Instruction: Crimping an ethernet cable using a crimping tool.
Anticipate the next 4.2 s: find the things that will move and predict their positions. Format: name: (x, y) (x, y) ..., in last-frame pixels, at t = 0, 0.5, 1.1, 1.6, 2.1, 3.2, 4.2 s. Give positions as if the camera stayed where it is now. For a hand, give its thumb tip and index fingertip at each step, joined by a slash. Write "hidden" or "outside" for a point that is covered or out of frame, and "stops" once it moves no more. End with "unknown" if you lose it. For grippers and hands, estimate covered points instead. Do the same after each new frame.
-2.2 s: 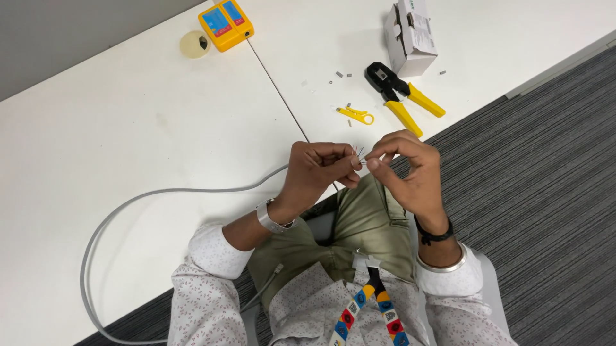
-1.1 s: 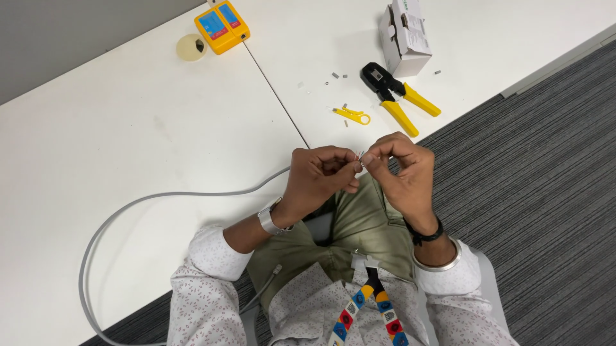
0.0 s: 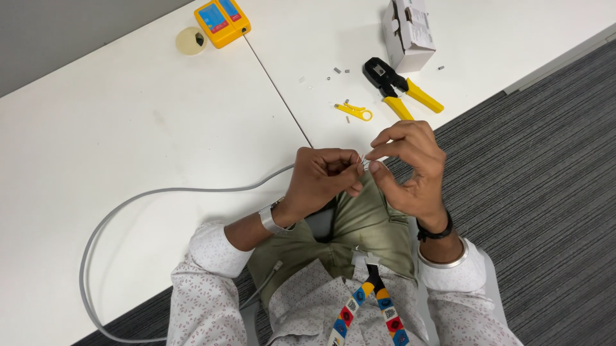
grey ethernet cable: (125, 202) (126, 201) (129, 199) (130, 200) (128, 201) (156, 184) (158, 183)
black and yellow crimping tool: (394, 87) (394, 87) (394, 87) (394, 87) (397, 88) (385, 204) (383, 208)
left hand: (359, 169)/(364, 167) (358, 168)/(364, 167) (358, 166)/(365, 166) (358, 167)/(366, 164) (360, 169)/(366, 169) (364, 210)/(373, 184) (362, 218)/(372, 188)
right hand: (374, 164)/(373, 155) (370, 163)/(375, 152) (371, 161)/(377, 151) (402, 137)/(405, 129) (394, 126)/(426, 106) (403, 194)/(428, 176) (391, 222)/(422, 183)

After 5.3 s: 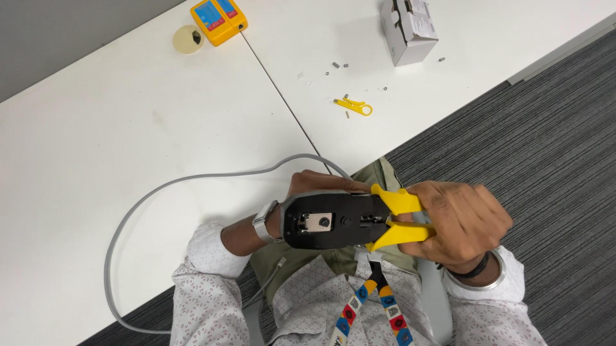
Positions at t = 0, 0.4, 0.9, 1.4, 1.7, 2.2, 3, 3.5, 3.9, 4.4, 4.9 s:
grey ethernet cable: (145, 196) (146, 196) (133, 197) (118, 211) stops
black and yellow crimping tool: (370, 219) (376, 216) (421, 100) (412, 90) (409, 84) (400, 91) stops
left hand: (357, 227)/(368, 197) (357, 228)/(365, 195) (355, 171)/(360, 168) (345, 155)/(351, 157) (344, 155)/(351, 155) (345, 154)/(352, 153) (345, 155)/(352, 157) (345, 156)/(352, 154) (346, 156)/(353, 153) (346, 155)/(353, 153) (351, 161)/(359, 158)
right hand: (376, 233)/(416, 192) (394, 200)/(405, 185) (414, 136)/(419, 124) (407, 107)/(437, 111) (396, 106)/(440, 96) (379, 141)/(375, 131) (365, 167)/(369, 168) (366, 165)/(370, 164) (370, 164)/(373, 160) (358, 160)/(368, 156) (361, 158)/(368, 157)

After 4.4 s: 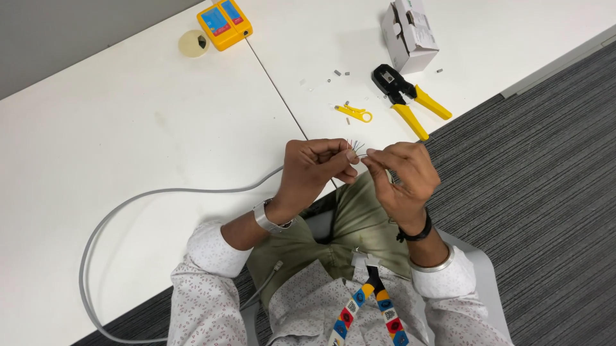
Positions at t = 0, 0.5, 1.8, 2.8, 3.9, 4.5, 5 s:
left hand: (351, 154)/(357, 152) (355, 159)/(362, 158) (359, 167)/(365, 162) (359, 167)/(365, 162) (359, 167)/(364, 163) (359, 167)/(365, 163) (356, 163)/(363, 157)
right hand: (362, 159)/(372, 154) (365, 156)/(372, 155) (369, 163)/(372, 162) (370, 161)/(373, 160) (371, 165)/(372, 161) (372, 161)/(372, 165) (372, 168)/(372, 160)

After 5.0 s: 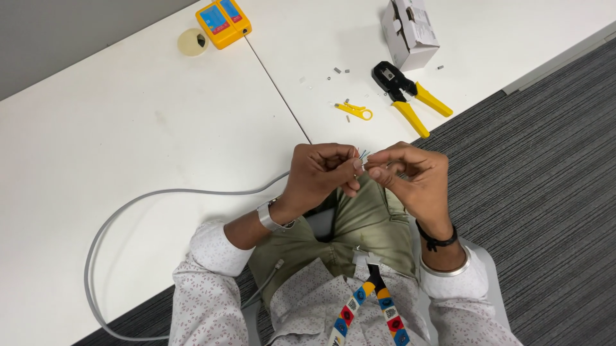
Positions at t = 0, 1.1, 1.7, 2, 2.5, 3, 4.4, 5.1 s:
left hand: (356, 163)/(363, 156) (362, 173)/(366, 170) (360, 168)/(366, 163) (362, 168)/(370, 163) (363, 171)/(367, 172) (357, 165)/(360, 168) (360, 171)/(362, 171) (362, 172)/(364, 173)

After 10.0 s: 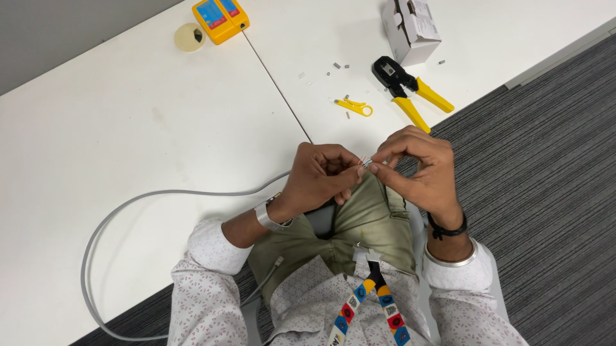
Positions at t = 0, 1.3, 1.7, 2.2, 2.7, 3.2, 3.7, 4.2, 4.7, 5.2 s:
grey ethernet cable: (125, 204) (124, 204) (116, 209) (112, 209) (110, 210) (107, 207) (98, 212) (93, 209) (99, 200) (94, 199)
small white cardboard box: (412, 31) (412, 31) (412, 31) (412, 31) (412, 31) (412, 31) (412, 31) (411, 13) (417, 8) (421, 5)
left hand: (360, 170)/(361, 171) (360, 167)/(360, 169) (360, 167)/(360, 169) (361, 166)/(360, 171) (359, 164)/(358, 168) (355, 160)/(356, 163) (330, 136)/(330, 139) (311, 125)/(311, 131) (314, 124)/(313, 130) (318, 126)/(317, 133)
right hand: (373, 165)/(378, 157) (386, 129)/(380, 138) (372, 129)/(367, 143) (361, 133)/(369, 145) (361, 132)/(369, 145) (361, 133)/(370, 143) (375, 120)/(377, 129) (403, 54)/(416, 42) outside (419, 16)/(420, 11)

